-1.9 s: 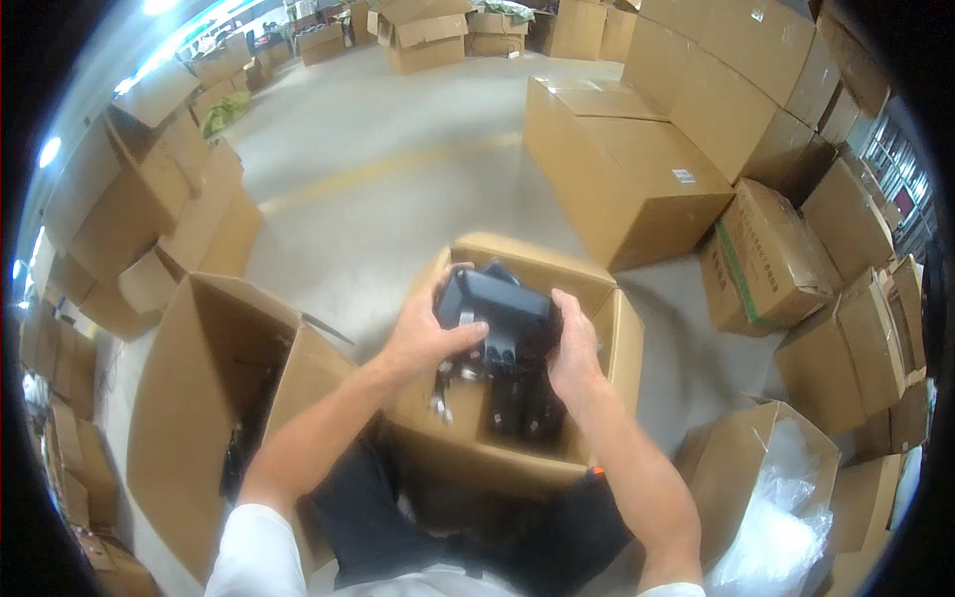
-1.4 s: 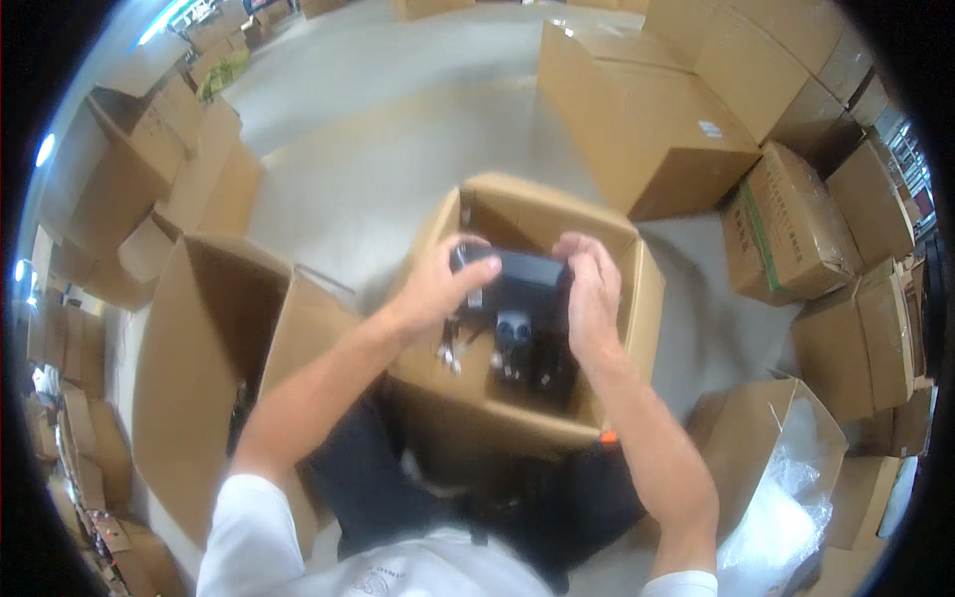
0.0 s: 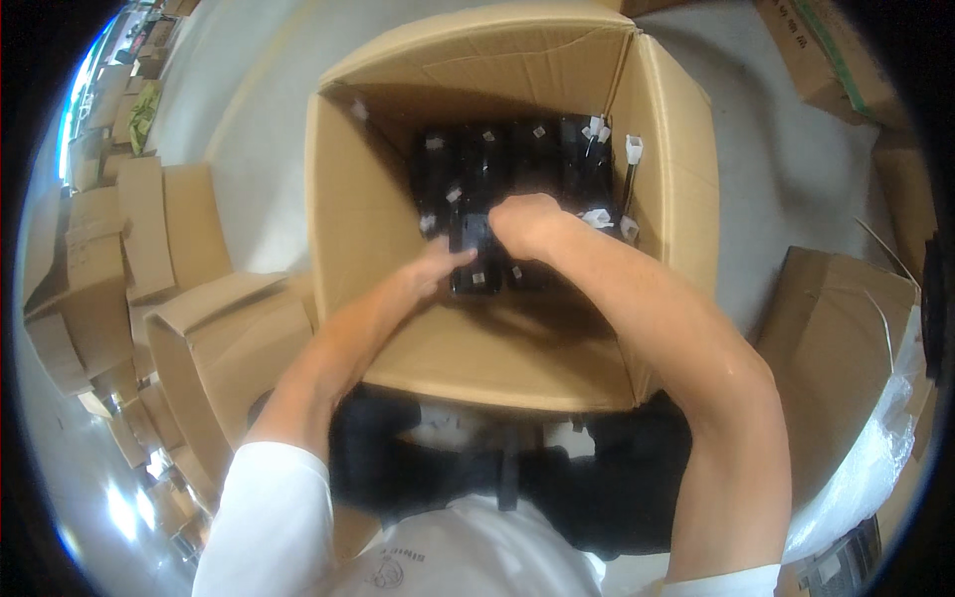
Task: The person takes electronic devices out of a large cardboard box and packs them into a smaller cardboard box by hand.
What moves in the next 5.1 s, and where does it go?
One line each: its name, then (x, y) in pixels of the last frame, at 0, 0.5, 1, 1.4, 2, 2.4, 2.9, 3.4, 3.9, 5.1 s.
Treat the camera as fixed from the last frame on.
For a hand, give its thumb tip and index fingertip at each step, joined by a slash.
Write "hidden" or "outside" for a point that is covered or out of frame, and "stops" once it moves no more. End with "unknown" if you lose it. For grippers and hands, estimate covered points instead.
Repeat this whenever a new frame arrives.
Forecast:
black electronic device with cables: (475, 251) (490, 264) (469, 268) stops
black electronic device with cables: hidden hidden hidden hidden hidden hidden hidden (309, 306) (295, 331) (121, 398)
left hand: (476, 253)/(477, 243) (485, 259)/(490, 247) (484, 243)/(470, 238) (159, 322)/(163, 297) (321, 317)/(311, 311) (322, 298)/(325, 282) (321, 307)/(332, 298) (316, 315)/(307, 314) (324, 345)/(313, 341) (136, 429)/(119, 386)
right hand: (517, 241)/(510, 235) (513, 227)/(507, 226) (521, 232)/(519, 213) (422, 377)/(429, 342) (428, 357)/(430, 335) (431, 360)/(434, 339) (431, 362)/(430, 339) (419, 358)/(415, 339) (406, 357)/(407, 341) unknown

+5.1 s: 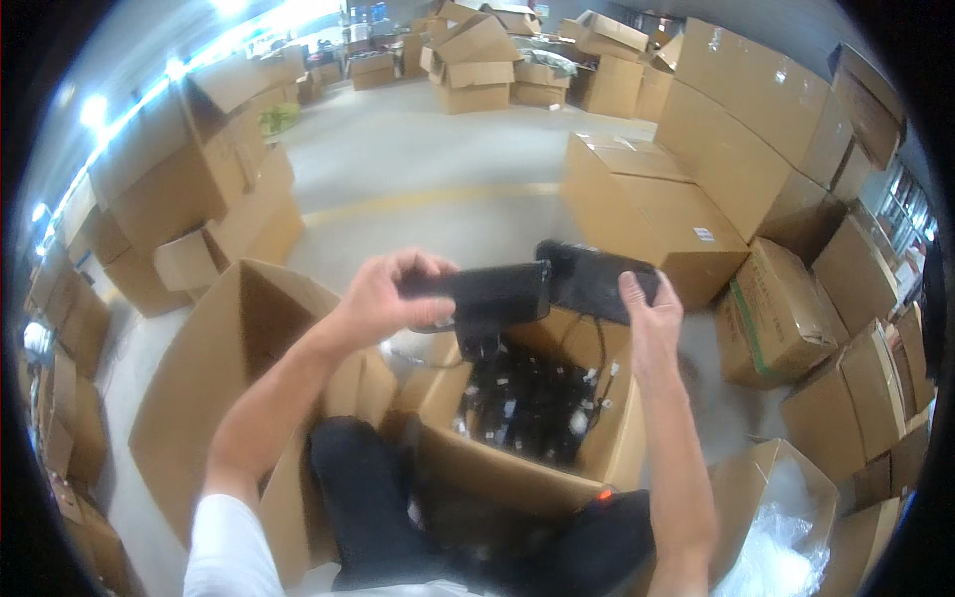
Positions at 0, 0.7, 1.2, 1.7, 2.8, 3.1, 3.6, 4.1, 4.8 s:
black electronic device with cables: (480, 296) (536, 352) (537, 369) (555, 316) (557, 382) (488, 423) (470, 434) (461, 434) (462, 420)
black electronic device with cables: (594, 281) (549, 318) (535, 337) (510, 356) (468, 381) hidden hidden hidden hidden
left hand: (447, 309)/(440, 286) (518, 301)/(523, 296) (540, 385)/(534, 364) (522, 321)/(535, 340) (452, 408)/(449, 405) (470, 387)/(467, 386) (473, 390)/(469, 390) (473, 392)/(469, 392) (451, 429)/(455, 416)
right hand: (627, 274)/(627, 262) (592, 322)/(571, 330) (569, 315)/(571, 323) (578, 337)/(574, 352) (579, 376)/(580, 393) (496, 410)/(505, 428) (481, 424)/(475, 438) (467, 428)/(461, 441) (460, 433)/(472, 442)

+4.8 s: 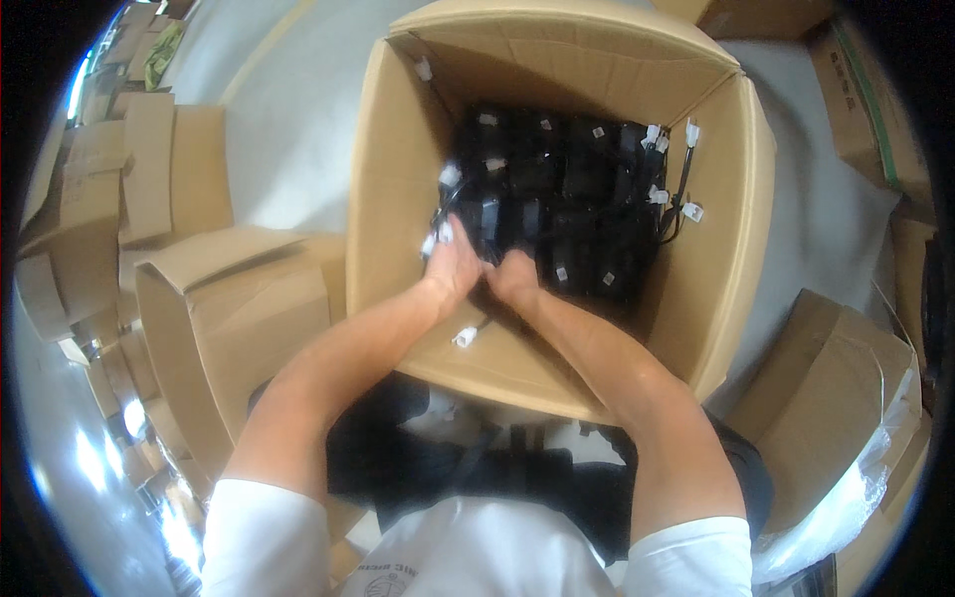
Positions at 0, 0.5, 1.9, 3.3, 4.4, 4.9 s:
black electronic device with cables: (485, 227) (485, 239) (466, 232) (466, 232) (466, 232) hidden
left hand: (464, 263)/(465, 238) (465, 261)/(471, 233) (487, 319)/(472, 287) (465, 416)/(480, 367) (468, 408)/(484, 361) (518, 435)/(519, 422)
right hand: (477, 264)/(502, 264) (515, 221)/(511, 218) (479, 292)/(461, 276) (478, 258)/(472, 239) (567, 187)/(564, 182) (630, 231)/(640, 229)

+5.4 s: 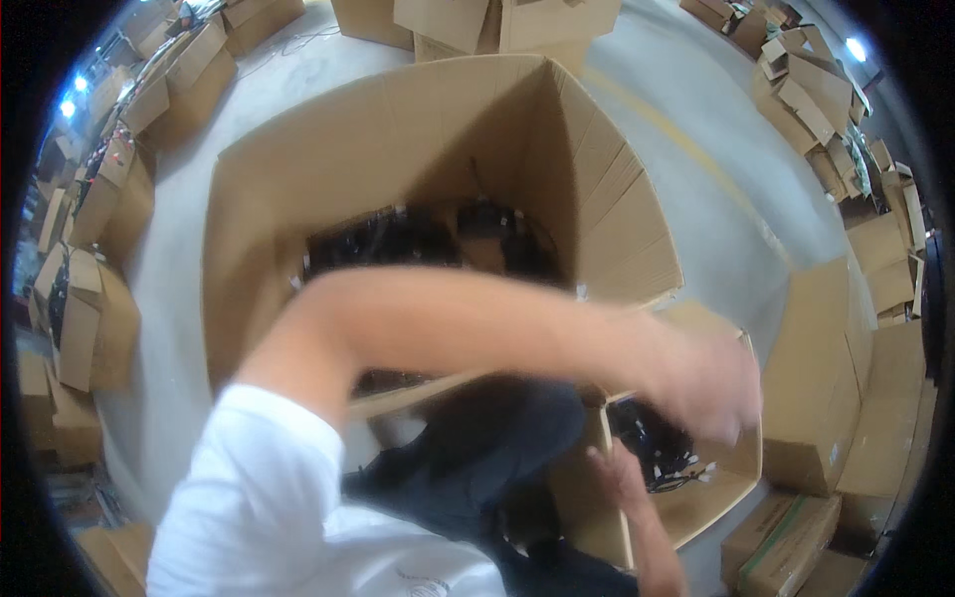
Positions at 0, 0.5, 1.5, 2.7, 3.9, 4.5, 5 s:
pair of black electronic devices: hidden hidden (490, 283) (819, 401) (777, 479) (730, 484) (723, 457)
left hand: (708, 424)/(705, 409) (473, 320)/(492, 282) (480, 296)/(471, 272) (816, 399)/(803, 368) (789, 452)/(783, 440) (736, 482)/(715, 471) (712, 445)/(699, 440)
right hand: (593, 454)/(596, 443) (591, 454)/(598, 447) (588, 456)/(598, 443) (803, 471)/(815, 450) (805, 500)/(804, 486) (794, 488)/(756, 493) (695, 489)/(721, 486)

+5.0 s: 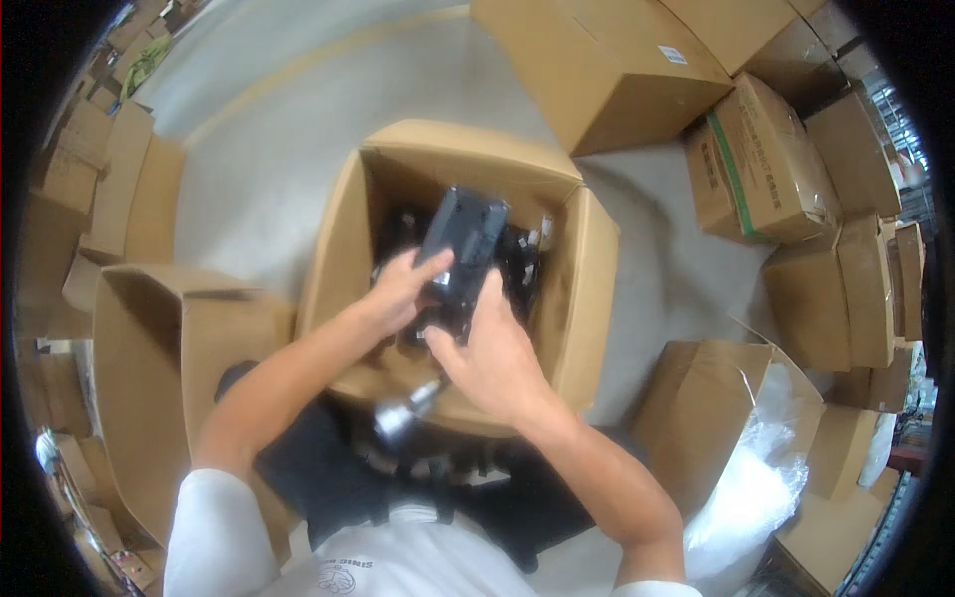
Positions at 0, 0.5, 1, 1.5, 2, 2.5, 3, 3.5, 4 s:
pair of black electronic devices: (464, 246) (518, 254) (524, 248) (517, 253) (517, 253) (517, 253) (517, 253) (517, 253) hidden
black electronic device with cables: hidden hidden hidden hidden hidden hidden (283, 331) (228, 323) (122, 329)
left hand: (448, 250)/(453, 252) (519, 257)/(502, 259) (523, 257)/(497, 255) (194, 264)/(219, 237) (247, 361)/(248, 363) (255, 315)/(246, 327) (269, 319)/(267, 313) (181, 320)/(189, 319) (113, 347)/(117, 306)
right hand: (435, 331)/(497, 271) (486, 332)/(511, 299) (464, 345)/(484, 310) (427, 413)/(437, 382) (422, 373)/(416, 365) (393, 386)/(390, 375) (394, 393)/(388, 376) (378, 388)/(386, 374) (186, 352)/(197, 284)

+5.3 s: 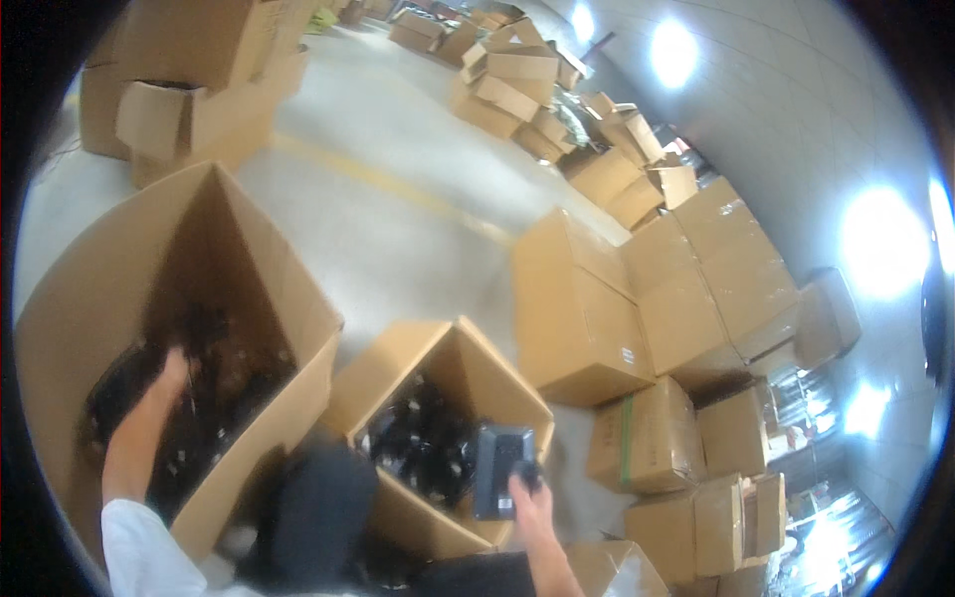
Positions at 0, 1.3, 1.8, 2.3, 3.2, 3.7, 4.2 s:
black electronic device with cables: (504, 470) (572, 366) (515, 390) (535, 414) (487, 427) (469, 423) (485, 423)
black electronic device with cables: (194, 336) (561, 382) (503, 404) (524, 433) (477, 422) (461, 418) (477, 418)
left hand: (198, 346)/(204, 342) (551, 414)/(547, 372) (495, 391)/(488, 364) (519, 424)/(505, 405) (465, 428)/(459, 422) (462, 422)/(456, 414) (474, 433)/(458, 412)
right hand: (517, 479)/(517, 472) (573, 428)/(548, 421) (549, 409)/(518, 415) (581, 412)/(556, 428) (515, 459)/(516, 455) (524, 444)/(525, 435) (477, 455)/(484, 433)

